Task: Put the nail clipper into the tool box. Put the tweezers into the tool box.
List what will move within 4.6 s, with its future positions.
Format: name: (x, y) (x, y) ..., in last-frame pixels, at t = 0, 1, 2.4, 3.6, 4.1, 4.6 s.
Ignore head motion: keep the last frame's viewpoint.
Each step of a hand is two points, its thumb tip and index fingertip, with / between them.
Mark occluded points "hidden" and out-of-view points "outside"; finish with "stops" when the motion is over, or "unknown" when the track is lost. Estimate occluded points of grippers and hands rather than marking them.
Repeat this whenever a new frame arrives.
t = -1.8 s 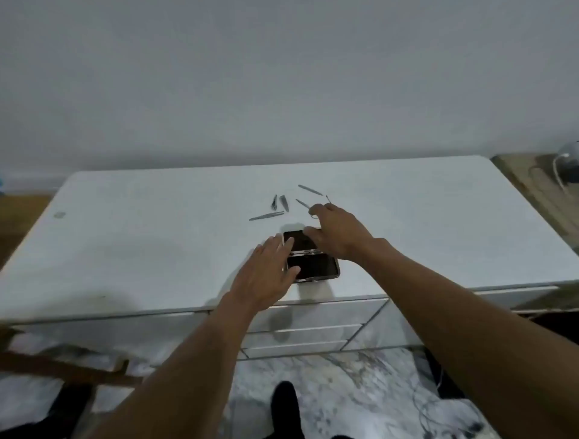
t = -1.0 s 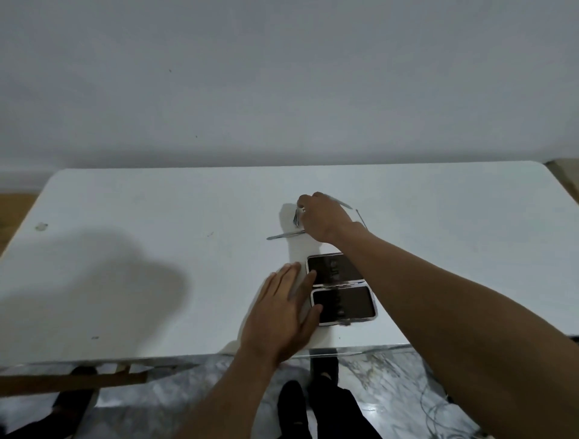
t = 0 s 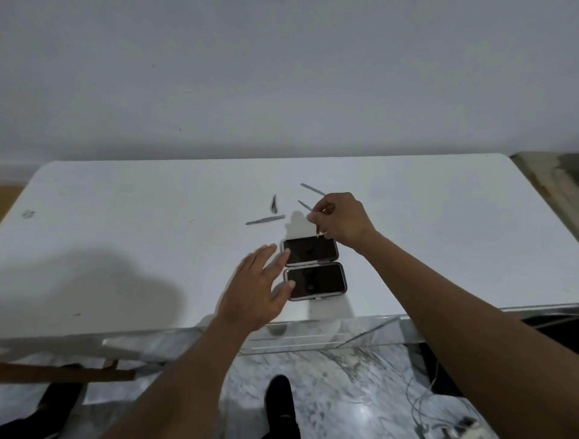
silver straight nail clipper: (322, 232) (329, 287) (325, 288) (310, 287) stops
silver slanted nail clipper: (274, 205) (274, 205) (274, 205) (274, 205) (277, 199) (281, 193)
right hand: (309, 216)/(316, 217) (332, 288)/(331, 283) (330, 287)/(325, 285) (315, 259)/(314, 254) (280, 201)/(285, 199) (280, 196)/(289, 202)

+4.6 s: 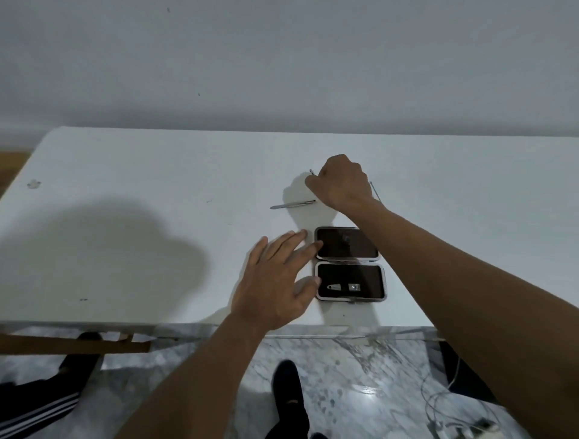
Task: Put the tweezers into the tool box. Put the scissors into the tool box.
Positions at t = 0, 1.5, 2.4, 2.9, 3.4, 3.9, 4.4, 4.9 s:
silver slanted nail clipper: (313, 175) (371, 271) (369, 271) (355, 273) (342, 271) stops
small metal scissors: (349, 200) (349, 200) (349, 200) (349, 200) (349, 200) (349, 200) (347, 196) (355, 227)
right hand: (313, 178)/(323, 185) (379, 267)/(372, 269) (376, 277)/(368, 264) (367, 273)/(358, 269) (354, 273)/(348, 271) (366, 211)/(368, 221) (361, 201)/(364, 195) (376, 234)/(381, 242)

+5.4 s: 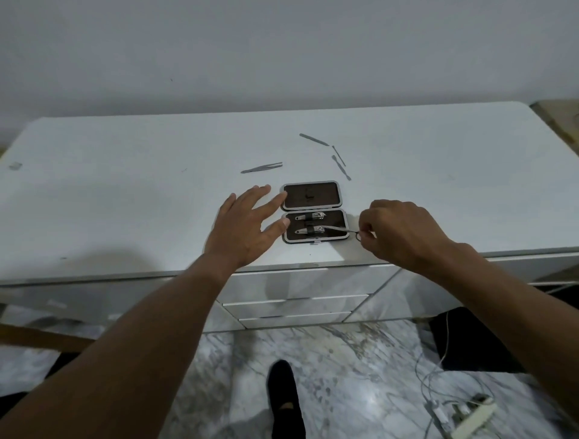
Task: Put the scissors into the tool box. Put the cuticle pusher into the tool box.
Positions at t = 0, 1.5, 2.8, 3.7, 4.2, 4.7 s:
small metal scissors: (347, 231) (326, 223) (318, 224) stops
metal tweezers: (262, 168) (262, 168) (262, 168) (262, 168) (256, 167) (304, 172)
right hand: (363, 227)/(368, 229) (347, 212)/(352, 213) (331, 216)/(333, 221) (282, 159)/(284, 162) (264, 160)/(265, 163) (306, 168)/(308, 171)

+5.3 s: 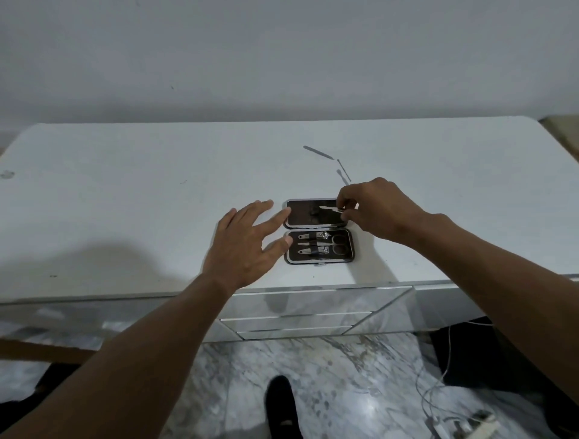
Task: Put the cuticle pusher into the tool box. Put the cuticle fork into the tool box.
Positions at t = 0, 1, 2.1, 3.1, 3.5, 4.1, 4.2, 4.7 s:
metal tweezers: (338, 210) (336, 212) (315, 213) stops
flat metal cuticle tool: (318, 152) (318, 152) (318, 152) (318, 152) (318, 152) (311, 149) (311, 145) (332, 197)
right hand: (345, 211)/(341, 207) (351, 207)/(336, 210) (335, 209)/(320, 209) (326, 176)/(324, 179) (323, 149)/(324, 148) (321, 147)/(323, 145) (318, 147)/(321, 143) (339, 199)/(336, 197)

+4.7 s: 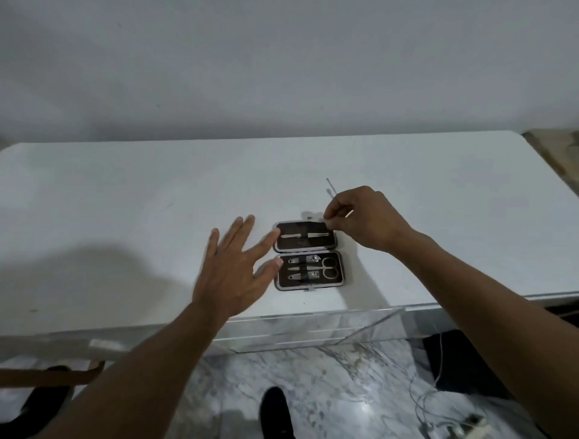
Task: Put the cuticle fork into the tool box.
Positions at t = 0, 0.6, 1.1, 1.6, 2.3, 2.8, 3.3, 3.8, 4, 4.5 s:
flat metal cuticle tool: (322, 220) (325, 241) (326, 241) (325, 240) (315, 241) (311, 242) (305, 242) (303, 242) stops
right hand: (328, 223)/(325, 221) (330, 241)/(325, 240) (340, 239)/(332, 239) (342, 235)/(328, 237) (335, 236)/(319, 237) (331, 235)/(318, 237) (324, 234)/(310, 235) (323, 232)/(311, 236) (322, 233)/(309, 235) (332, 226)/(322, 228)

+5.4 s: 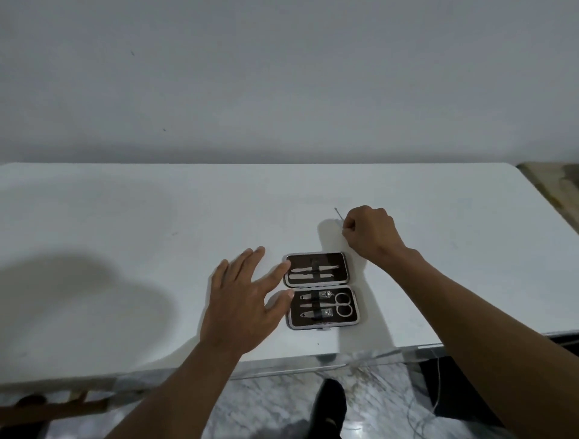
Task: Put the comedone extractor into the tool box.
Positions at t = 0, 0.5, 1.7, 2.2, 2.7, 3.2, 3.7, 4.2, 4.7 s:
double-ended metal cuticle pusher: (346, 238) (346, 240) (345, 262) (340, 259) (328, 261) (313, 261) stops
right hand: (353, 228)/(348, 234) (341, 225)/(348, 219) (357, 256)/(357, 259) (355, 252)/(352, 260) (344, 251)/(341, 260) (328, 254)/(328, 258) (325, 255)/(326, 258) (351, 231)/(348, 223) (355, 225)/(347, 226)

